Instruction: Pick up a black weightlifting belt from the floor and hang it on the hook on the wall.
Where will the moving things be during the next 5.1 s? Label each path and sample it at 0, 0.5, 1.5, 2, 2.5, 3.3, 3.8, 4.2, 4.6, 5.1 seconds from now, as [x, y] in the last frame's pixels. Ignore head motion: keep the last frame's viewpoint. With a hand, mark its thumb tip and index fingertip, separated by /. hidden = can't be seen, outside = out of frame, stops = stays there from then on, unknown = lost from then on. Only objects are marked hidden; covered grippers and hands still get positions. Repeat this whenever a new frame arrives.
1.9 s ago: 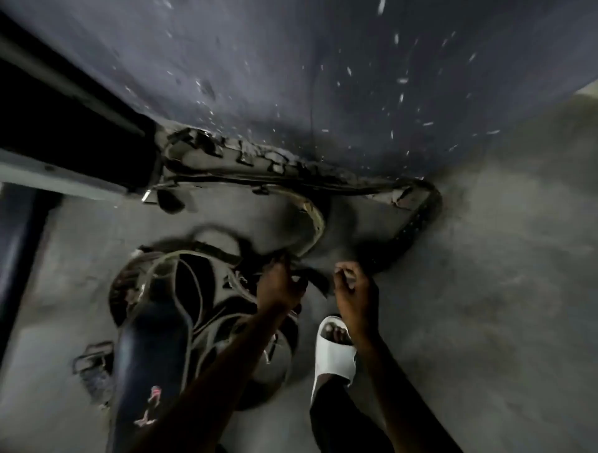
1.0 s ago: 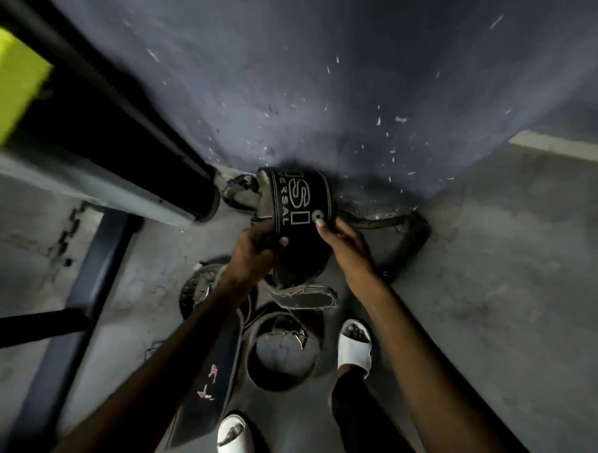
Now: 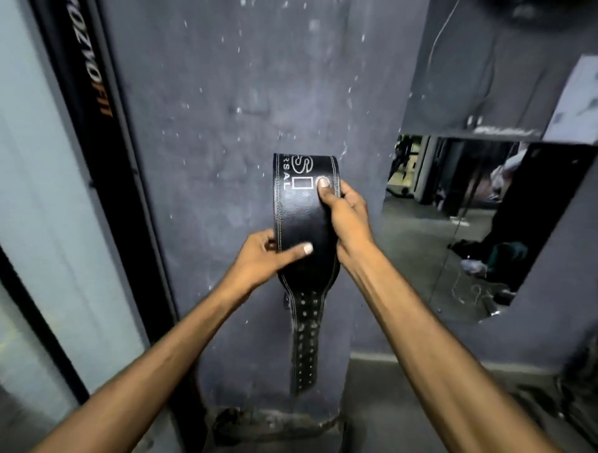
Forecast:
black USI weightlifting belt: [306, 215] [326, 118] [314, 149] [322, 180] [314, 228] [309, 244] [312, 241] [310, 219] [311, 196] [314, 156]
left hand: [305, 255]/[304, 242] [317, 26]/[322, 61] [315, 14]/[312, 37] [347, 69]/[339, 43] [335, 17]/[341, 19] [343, 71]/[349, 68] [304, 39]/[300, 72] [316, 37]/[301, 48] [316, 28]/[305, 40] outside
right hand: [317, 188]/[312, 183] [367, 43]/[350, 49] [363, 34]/[355, 40] outside/[369, 2] outside/[364, 19] [367, 40]/[351, 63] [332, 71]/[328, 63] [335, 39]/[336, 49] [333, 30]/[336, 22] outside

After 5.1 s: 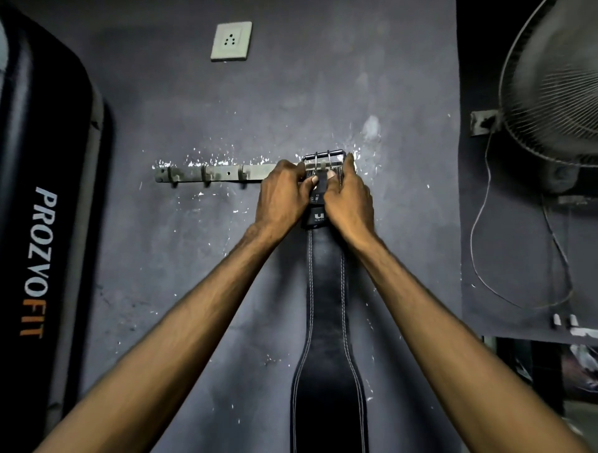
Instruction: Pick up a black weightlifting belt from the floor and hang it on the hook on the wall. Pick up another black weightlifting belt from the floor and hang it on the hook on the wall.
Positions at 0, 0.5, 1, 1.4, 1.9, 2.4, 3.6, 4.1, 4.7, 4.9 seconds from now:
black USI weightlifting belt: [329, 374] [312, 403] [298, 225] stops
left hand: [312, 176]/[304, 178] [313, 203]/[305, 184] [292, 307]/[285, 273] outside outside outside outside unknown
right hand: [332, 173]/[350, 151] [332, 200]/[351, 174] [330, 282]/[346, 267] outside outside outside unknown

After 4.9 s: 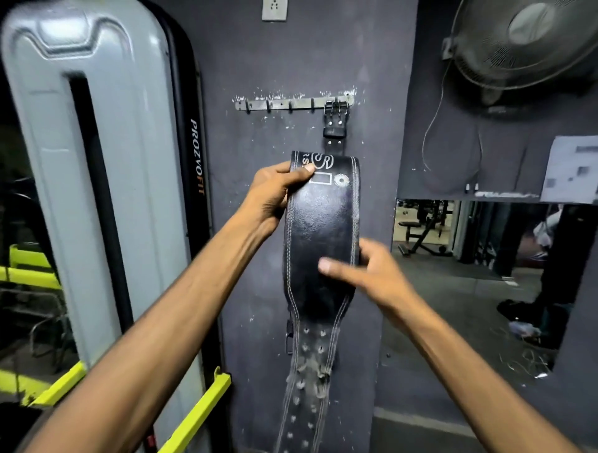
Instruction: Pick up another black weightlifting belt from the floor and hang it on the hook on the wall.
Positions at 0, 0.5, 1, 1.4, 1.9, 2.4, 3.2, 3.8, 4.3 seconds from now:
black USI weightlifting belt: [322, 229] [326, 242] [327, 262] [316, 285] [346, 293] [333, 304] [296, 261] [305, 225] [299, 219]
left hand: [313, 174]/[316, 172] [312, 193]/[318, 183] [319, 173]/[317, 171] [334, 149]/[322, 159] [343, 179]/[337, 177] [336, 187]/[332, 184] [300, 162]/[302, 164] [307, 134]/[302, 118] [305, 125]/[300, 114]
right hand: [323, 268]/[323, 250] [338, 142]/[325, 158] [345, 158]/[336, 179] [341, 172]/[334, 168] [358, 160]/[357, 165] [359, 161]/[357, 177] [320, 175]/[320, 172] [320, 123]/[325, 117] [318, 115]/[321, 112]

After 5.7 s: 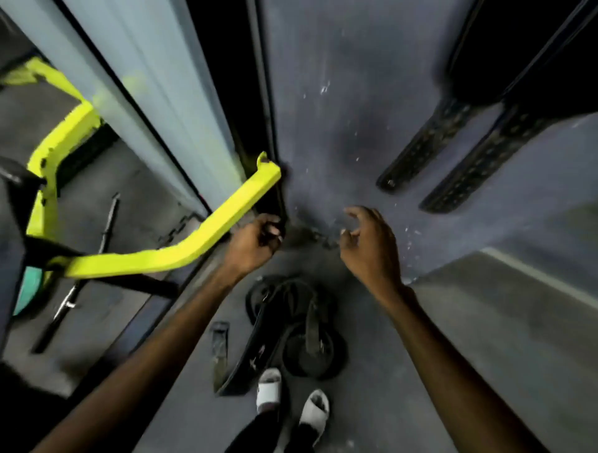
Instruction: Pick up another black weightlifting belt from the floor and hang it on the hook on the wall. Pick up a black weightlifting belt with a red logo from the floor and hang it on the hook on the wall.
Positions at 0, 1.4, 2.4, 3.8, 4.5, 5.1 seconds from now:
black weightlifting belt with red logo: [257, 346] [287, 347] hidden hidden hidden hidden
left hand: [274, 243]/[278, 227] [285, 336]/[281, 332] unknown
right hand: [344, 233]/[344, 213] [297, 343]/[313, 344] unknown

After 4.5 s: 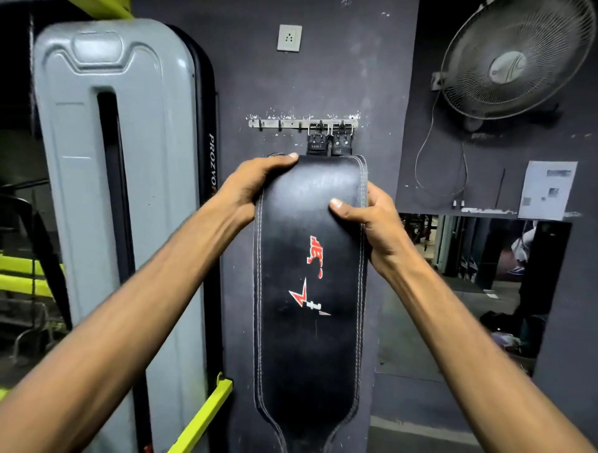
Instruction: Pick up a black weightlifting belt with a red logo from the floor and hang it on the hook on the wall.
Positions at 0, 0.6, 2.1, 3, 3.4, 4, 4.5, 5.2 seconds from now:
black weightlifting belt with red logo: [310, 285] [315, 312] [304, 339] [328, 339] [333, 330] [295, 267] [294, 255] [290, 270]
left hand: [303, 163]/[302, 165] [319, 191]/[315, 189] [312, 219]/[315, 201] [326, 196]/[321, 211] [324, 190]/[319, 195] [291, 184]/[291, 195] [288, 177]/[287, 181] [296, 252]/[280, 260]
right hand: [332, 209]/[332, 190] [332, 182]/[334, 177] [323, 177]/[322, 191] [333, 193]/[332, 203] [339, 188]/[328, 202] [305, 189]/[303, 192] [296, 185]/[296, 183] [288, 167]/[289, 168]

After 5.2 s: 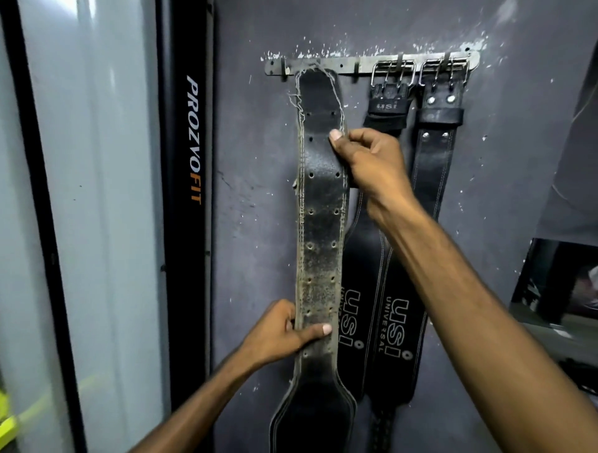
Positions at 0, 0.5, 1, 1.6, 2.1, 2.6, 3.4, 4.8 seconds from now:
black weightlifting belt with red logo: [315, 392] outside outside outside outside outside [517, 426] outside
left hand: [332, 329]/[295, 343] [294, 278]/[288, 290] [248, 270]/[251, 282] [342, 416]/[301, 372] [431, 406]/[410, 402] [400, 389]/[388, 418] [496, 422]/[462, 368] [407, 233]/[423, 256]
right hand: [331, 135]/[332, 139] [317, 429]/[327, 399] outside [371, 380]/[359, 369] [480, 437]/[494, 443] [509, 421]/[452, 411] outside [491, 418]/[452, 311]

